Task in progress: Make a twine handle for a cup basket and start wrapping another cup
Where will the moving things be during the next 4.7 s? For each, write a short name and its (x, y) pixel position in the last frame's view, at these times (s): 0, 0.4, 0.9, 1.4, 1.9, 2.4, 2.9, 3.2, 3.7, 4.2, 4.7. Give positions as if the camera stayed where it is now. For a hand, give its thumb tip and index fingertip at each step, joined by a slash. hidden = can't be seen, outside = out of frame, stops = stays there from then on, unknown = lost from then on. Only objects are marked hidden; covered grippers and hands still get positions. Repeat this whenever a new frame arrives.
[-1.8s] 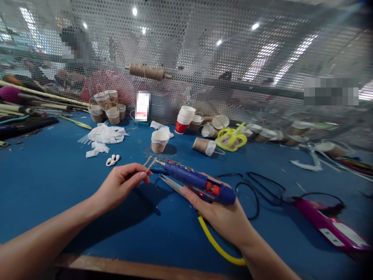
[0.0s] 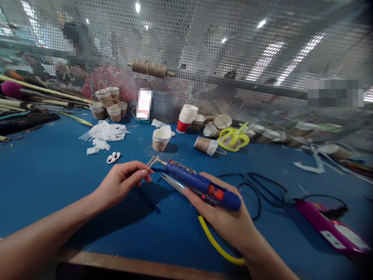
blue hot glue gun: (203, 186) (205, 185) (212, 177) (206, 180) (206, 174) (211, 184) (208, 185) (209, 184) (207, 187) stops
short piece of jute twine: (147, 168) (147, 168) (142, 167) (143, 180) (139, 178) (140, 170) stops
left hand: (147, 171)/(152, 175) (147, 171)/(152, 175) (144, 161)/(146, 169) (148, 168)/(150, 178) (145, 163)/(147, 171) (139, 162)/(145, 162) stops
right hand: (184, 189)/(185, 183) (185, 189)/(187, 184) (190, 183)/(189, 182) (186, 185)/(185, 185) (189, 183)/(189, 189) (188, 186)/(190, 188) (188, 186)/(195, 196) (189, 186)/(193, 191) (187, 190)/(195, 198) stops

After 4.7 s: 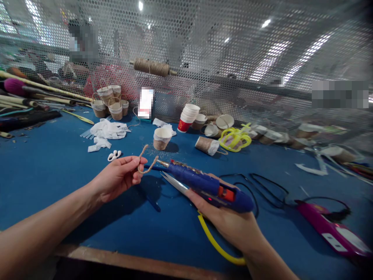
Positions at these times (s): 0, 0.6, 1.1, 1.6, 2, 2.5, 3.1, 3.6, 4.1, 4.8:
blue hot glue gun: (207, 186) (204, 187) (203, 187) (209, 185) (211, 180) (216, 166) (205, 159) (201, 167) stops
short piece of jute twine: (140, 170) (140, 169) (141, 169) (141, 169) (141, 170) (137, 162) (138, 139) (157, 125) (170, 118) (167, 123)
left hand: (141, 160)/(146, 161) (140, 160)/(146, 161) (140, 160)/(146, 161) (139, 159)/(146, 160) (140, 156)/(146, 161) (132, 152)/(137, 154) (133, 135)/(139, 132) (162, 125)/(170, 127) (169, 117)/(171, 120) (162, 125)/(161, 127)
right hand: (188, 188)/(194, 196) (186, 190)/(192, 197) (186, 188)/(193, 198) (189, 189)/(199, 198) (190, 187)/(193, 188) (198, 177)/(194, 172) (201, 161)/(206, 170) (205, 150)/(207, 156) (173, 122)/(173, 125) (169, 127)/(170, 130)

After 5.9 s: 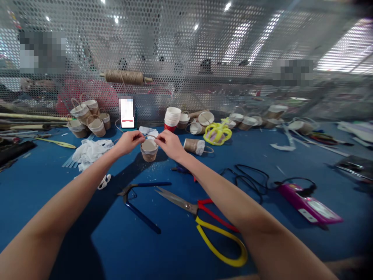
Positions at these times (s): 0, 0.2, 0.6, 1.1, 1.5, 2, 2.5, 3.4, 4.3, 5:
short piece of jute twine: (150, 136) (150, 136) (151, 136) (151, 138) (154, 136) (156, 138) (162, 166) (173, 177) (190, 188) (182, 187)
twine-wrapped cup with lace trim: (149, 151) (149, 151) (149, 151) (149, 151) (153, 151) (153, 151) (161, 187) (165, 209) (164, 240) (158, 238)
left hand: (144, 140)/(144, 142) (144, 140)/(143, 142) (144, 140)/(144, 142) (144, 140)/(144, 143) (148, 143)/(148, 139) (154, 161)/(154, 147) (159, 204)/(163, 171) (161, 226)/(172, 184) (143, 234)/(176, 212) (141, 236)/(168, 203)
right hand: (155, 140)/(156, 143) (155, 140)/(156, 143) (157, 141)/(157, 142) (157, 142)/(157, 143) (160, 141)/(161, 144) (160, 142)/(164, 142) (160, 167)/(161, 171) (164, 179)/(165, 186) (164, 199)/(162, 196) (159, 203)/(155, 187)

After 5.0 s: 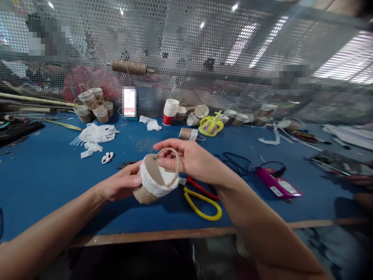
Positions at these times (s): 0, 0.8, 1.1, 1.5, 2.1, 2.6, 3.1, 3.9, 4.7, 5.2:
short piece of jute twine: (175, 152) (175, 168) (173, 165) (173, 165) (170, 161) (144, 134) (145, 136) (167, 156) (174, 161) (162, 148)
twine-wrapped cup with lace trim: (155, 180) (151, 178) (150, 176) (150, 176) (149, 174) (143, 161) (143, 160) (154, 172) (156, 177) (149, 169)
left hand: (142, 179)/(163, 165) (141, 193)/(151, 161) (140, 192)/(150, 161) (140, 191)/(150, 160) (141, 189)/(150, 160) (146, 167)/(148, 152) (151, 169)/(142, 151) (158, 190)/(155, 160) (159, 195)/(159, 163) (158, 181)/(153, 159)
right hand: (157, 162)/(154, 153) (164, 199)/(157, 192) (162, 194)/(158, 193) (161, 192)/(159, 191) (160, 190)/(157, 190) (168, 153)/(168, 150) (158, 160)/(157, 149) (160, 161)/(160, 156) (157, 166)/(159, 165) (154, 171)/(156, 171)

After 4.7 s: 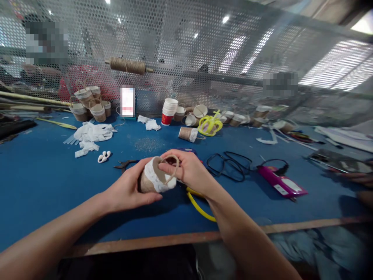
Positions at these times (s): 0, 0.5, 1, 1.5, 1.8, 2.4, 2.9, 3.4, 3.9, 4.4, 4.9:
short piece of jute twine: (176, 158) (163, 144) (160, 146) (153, 136) (150, 134) (156, 132) (151, 127) (164, 146) (162, 148) (161, 149) (160, 150)
twine-wrapped cup with lace trim: (156, 176) (149, 167) (150, 169) (149, 170) (150, 169) (154, 159) (149, 155) (154, 165) (151, 170) (151, 179) (152, 179)
left hand: (161, 195)/(160, 160) (160, 180)/(152, 157) (161, 180)/(154, 161) (153, 174)/(156, 161) (146, 169)/(157, 157) (158, 177)/(144, 143) (156, 168)/(147, 150) (158, 181)/(149, 149) (162, 183)/(155, 156) (159, 181)/(160, 165) (159, 184)/(159, 164)
right hand: (158, 164)/(159, 163) (155, 168)/(157, 169) (153, 169)/(159, 176) (175, 146)/(168, 148) (152, 173)/(149, 156) (147, 170)/(149, 148) (152, 166)/(153, 147) (168, 147)/(162, 148) (160, 139)/(162, 154) (165, 131)/(162, 151) (157, 149)/(162, 160)

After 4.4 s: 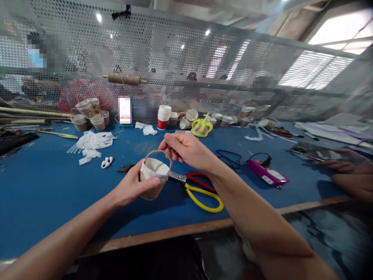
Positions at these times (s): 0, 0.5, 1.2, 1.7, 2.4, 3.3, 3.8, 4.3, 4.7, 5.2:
short piece of jute twine: (160, 150) (159, 151) (141, 137) (144, 139) (183, 102) (183, 116) (183, 116) (183, 116) hidden hidden
twine-wrapped cup with lace trim: (153, 178) (154, 178) (143, 164) (144, 165) (180, 115) (182, 122) stops
twine-wrapped cup basket with lace and handle: (183, 133) (183, 133) (183, 133) (183, 133) (183, 133) (183, 133) (194, 129) (191, 131) (194, 128) (194, 128)
left hand: (160, 178)/(160, 165) (161, 181)/(159, 164) (143, 154)/(148, 152) (145, 158)/(143, 152) (143, 163)/(138, 152) (143, 167)/(141, 157) (143, 167)/(143, 160) (143, 167)/(144, 162) (144, 167)/(145, 161) (143, 164)/(144, 160)
right hand: (162, 135)/(161, 152) (157, 150)/(162, 160) (158, 153)/(158, 155) (160, 149)/(166, 156) (184, 107)/(184, 111) (192, 125)/(193, 123) (195, 124)/(196, 122) (191, 121)/(192, 119) (181, 115)/(183, 111) (165, 117)/(167, 114)

